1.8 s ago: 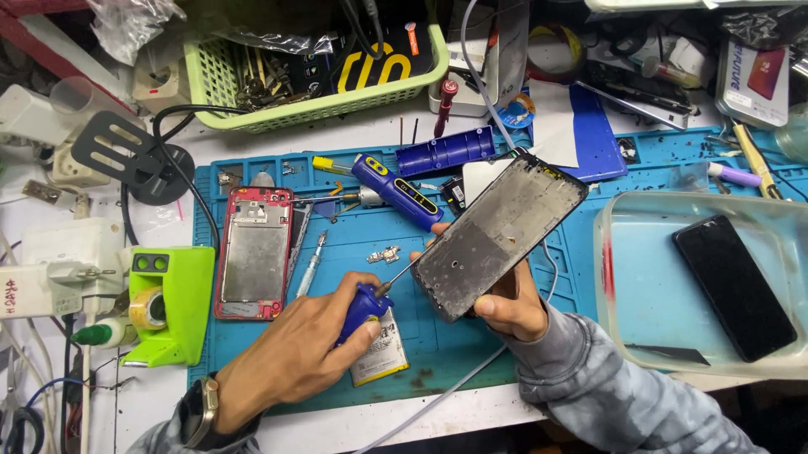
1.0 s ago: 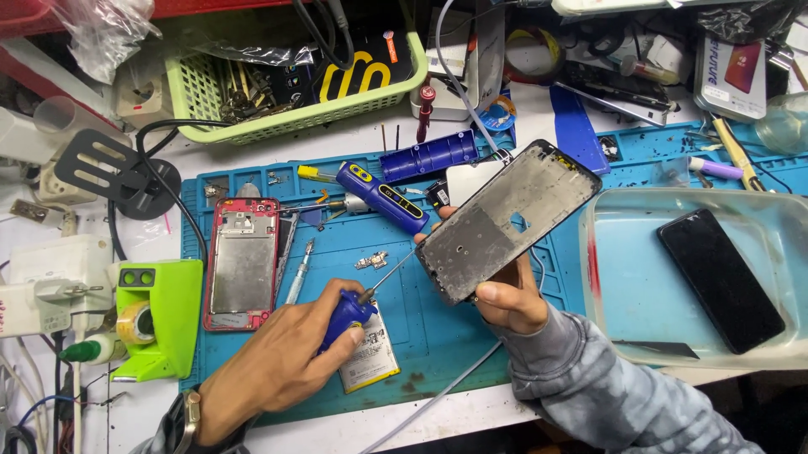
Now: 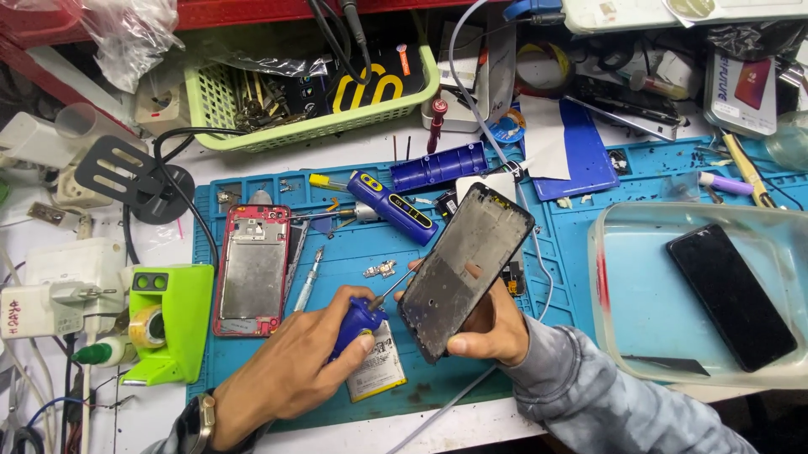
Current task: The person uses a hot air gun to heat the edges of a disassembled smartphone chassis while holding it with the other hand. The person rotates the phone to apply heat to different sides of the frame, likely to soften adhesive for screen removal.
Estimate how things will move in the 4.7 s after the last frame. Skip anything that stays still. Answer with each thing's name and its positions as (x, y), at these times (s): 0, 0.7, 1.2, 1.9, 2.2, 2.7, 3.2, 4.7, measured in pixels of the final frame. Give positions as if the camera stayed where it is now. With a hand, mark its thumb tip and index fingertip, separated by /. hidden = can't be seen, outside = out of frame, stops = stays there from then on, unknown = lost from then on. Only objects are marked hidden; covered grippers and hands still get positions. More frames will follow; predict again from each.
black and grey phone chassis: (466, 270) (448, 294) (460, 277) (455, 280) (459, 273) (454, 267) (456, 268) (463, 260)
left hand: (372, 336)/(372, 305) (363, 334)/(362, 297) (365, 337)/(364, 302) (360, 333)/(361, 300) (363, 337)/(364, 303) (361, 337)/(360, 299) (359, 335)/(361, 298) (359, 334)/(356, 294)
right hand: (450, 344)/(424, 262) (452, 371)/(404, 292) (474, 351)/(418, 278) (466, 359)/(408, 289) (478, 345)/(416, 277) (486, 338)/(421, 283) (483, 339)/(417, 282) (512, 325)/(429, 280)

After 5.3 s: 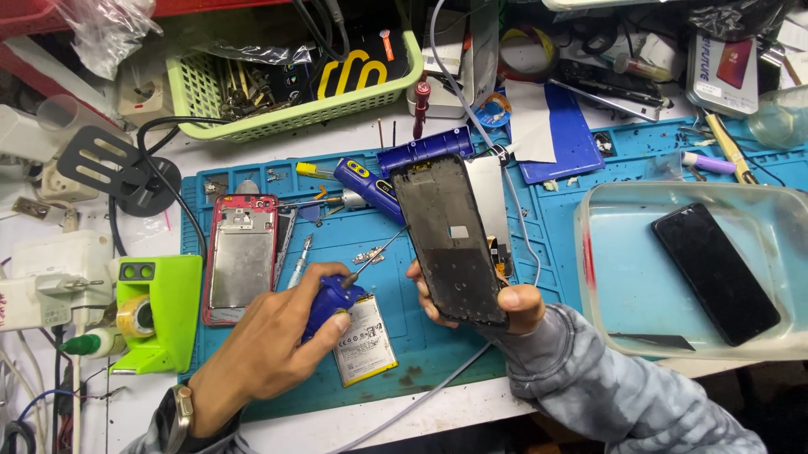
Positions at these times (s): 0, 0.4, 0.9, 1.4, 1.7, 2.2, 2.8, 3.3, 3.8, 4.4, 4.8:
black and grey phone chassis: (451, 240) (449, 240) (448, 248) (456, 246) (454, 248) (457, 242) (459, 255) (444, 261) (446, 262) (435, 270) (422, 282)
corded blue tool with thin metal rod: (330, 303) (325, 300) (316, 297) (316, 297) (307, 292) (305, 292) (307, 299) (281, 290) (298, 295) (294, 298) (273, 288)
left hand: (345, 317)/(345, 278) (340, 314)/(338, 273) (335, 312)/(332, 269) (332, 307)/(329, 265) (324, 304)/(320, 261) (324, 304)/(319, 260) (325, 310)/(320, 265) (300, 303)/(298, 258) (316, 308)/(312, 260) (312, 315)/(315, 266) (295, 298)/(286, 250)
right hand: (501, 298)/(417, 262) (505, 295)/(416, 264) (510, 300)/(414, 268) (528, 283)/(421, 289) (530, 279)/(425, 289) (533, 271)/(429, 283) (533, 272)/(429, 265) (523, 279)/(421, 306) (521, 282)/(424, 299) (511, 289)/(414, 306) (496, 295)/(409, 322)

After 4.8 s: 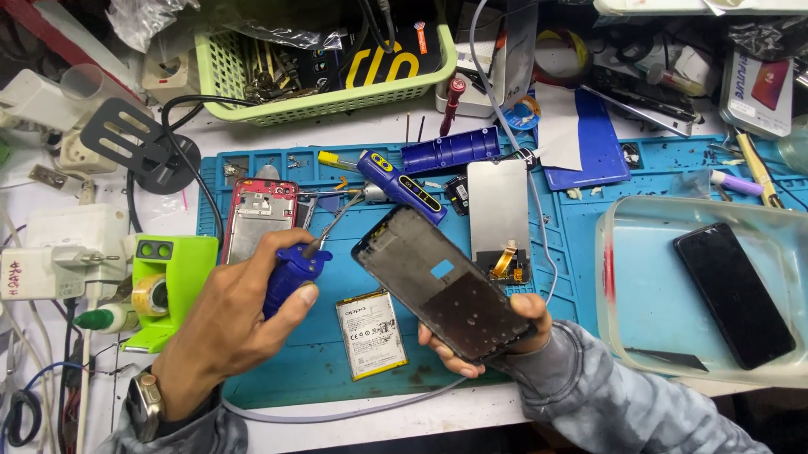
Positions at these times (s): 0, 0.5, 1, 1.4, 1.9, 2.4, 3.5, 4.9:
black and grey phone chassis: (442, 282) (436, 278) (427, 284) (436, 276) (434, 277) (434, 274) (440, 260) (448, 267)
corded blue tool with thin metal rod: (292, 277) (305, 285) (308, 286) (308, 282) (309, 283) (308, 282) (308, 278) (285, 267)
left hand: (313, 290)/(306, 240) (323, 301)/(322, 251) (328, 300)/(324, 253) (326, 296)/(323, 246) (329, 298)/(325, 249) (328, 295)/(322, 245) (326, 288)/(321, 243) (310, 278)/(296, 237)
right hand: (517, 302)/(425, 322) (506, 290)/(422, 298) (498, 292)/(417, 313) (506, 284)/(419, 294) (502, 285)/(417, 296) (501, 281)/(418, 294) (506, 274)/(421, 290) (521, 283)/(427, 325)

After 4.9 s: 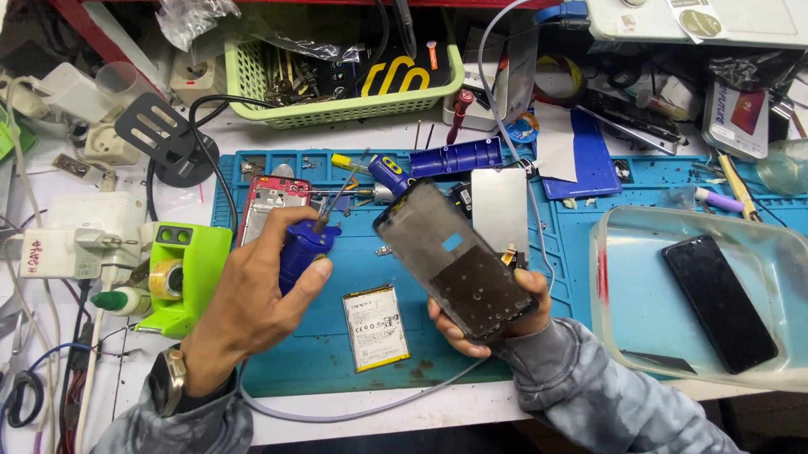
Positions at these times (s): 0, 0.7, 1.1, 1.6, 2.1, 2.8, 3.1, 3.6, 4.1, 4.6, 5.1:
black and grey phone chassis: (454, 260) (431, 265) (453, 292) (496, 336) (552, 232) (533, 241) (526, 236) (559, 241) (561, 247) (569, 257) (568, 263)
corded blue tool with thin metal rod: (303, 252) (298, 265) (317, 277) (357, 298) (367, 302) (385, 334) (380, 338) stops
left hand: (327, 263)/(314, 226) (341, 254)/(318, 224) (360, 274)/(343, 238) (398, 309)/(385, 275) (385, 313)/(390, 295) (402, 351)/(405, 337) (396, 355)/(397, 342) (399, 357)/(403, 342) (403, 356)/(408, 339) (402, 357)/(408, 342) (397, 360)/(403, 345)
right hand: (523, 275)/(433, 314) (527, 254)/(428, 281) (421, 353)/(436, 233) (438, 374)/(430, 262) (521, 300)/(465, 214) (537, 285)/(474, 212) (523, 277)/(481, 211) (522, 259)/(525, 199) (529, 262)/(508, 213) (535, 269)/(515, 220) (533, 274)/(515, 223)

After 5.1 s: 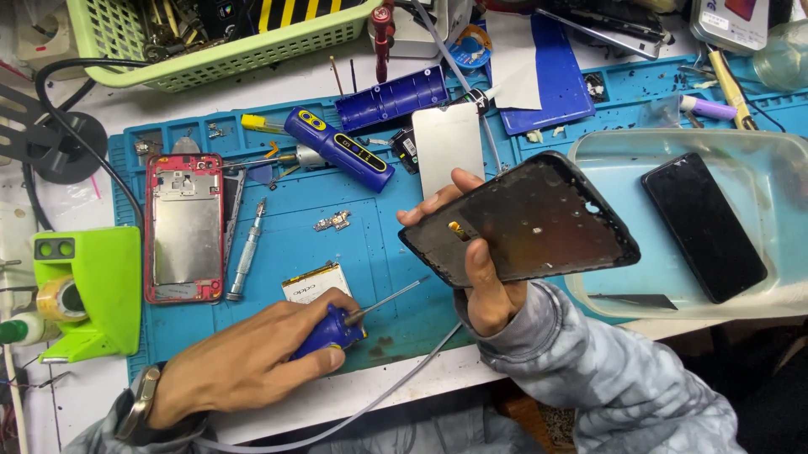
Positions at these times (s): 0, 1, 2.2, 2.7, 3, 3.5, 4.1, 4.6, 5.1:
corded blue tool with thin metal rod: (330, 332) (327, 328) (316, 318) (315, 324) (314, 323) (310, 318) (309, 327) (304, 318) (312, 322)
left hand: (343, 351)/(355, 329) (339, 345)/(350, 323) (332, 337)/(342, 313) (327, 347)/(344, 323) (328, 342)/(342, 317) (327, 337)/(339, 305) (322, 349)/(337, 319) (321, 335)/(335, 304) (327, 340)/(339, 315)

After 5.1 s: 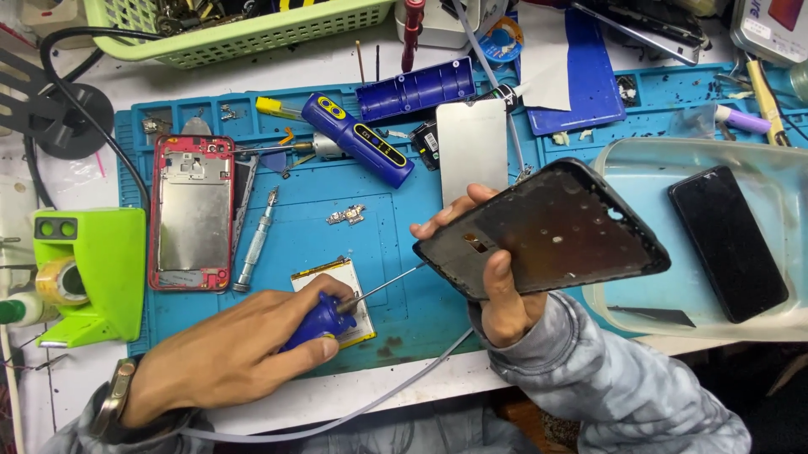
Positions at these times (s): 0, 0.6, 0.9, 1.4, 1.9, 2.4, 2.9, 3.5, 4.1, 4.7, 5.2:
black and grey phone chassis: (542, 233) (547, 219) (543, 221) (540, 219) (537, 208) (524, 195) (516, 189) (494, 203) (514, 195) (511, 222) (480, 232)
left hand: (336, 342)/(348, 315) (332, 340)/(347, 302) (334, 341)/(346, 309) (332, 337)/(347, 300) (334, 335)/(343, 302) (331, 331)/(342, 296) (332, 337)/(342, 303) (336, 342)/(346, 301) (337, 340)/(345, 301) (335, 326)/(342, 293) (335, 322)/(345, 283)
right hand: (499, 257)/(473, 192) (506, 247)/(483, 181) (503, 250)/(479, 184) (500, 247)/(478, 183) (501, 236)/(479, 175) (500, 220)/(469, 166) (499, 208)/(460, 163) (486, 215)/(436, 176) (504, 211)/(452, 167) (493, 247)/(446, 193) (464, 255)/(423, 204)

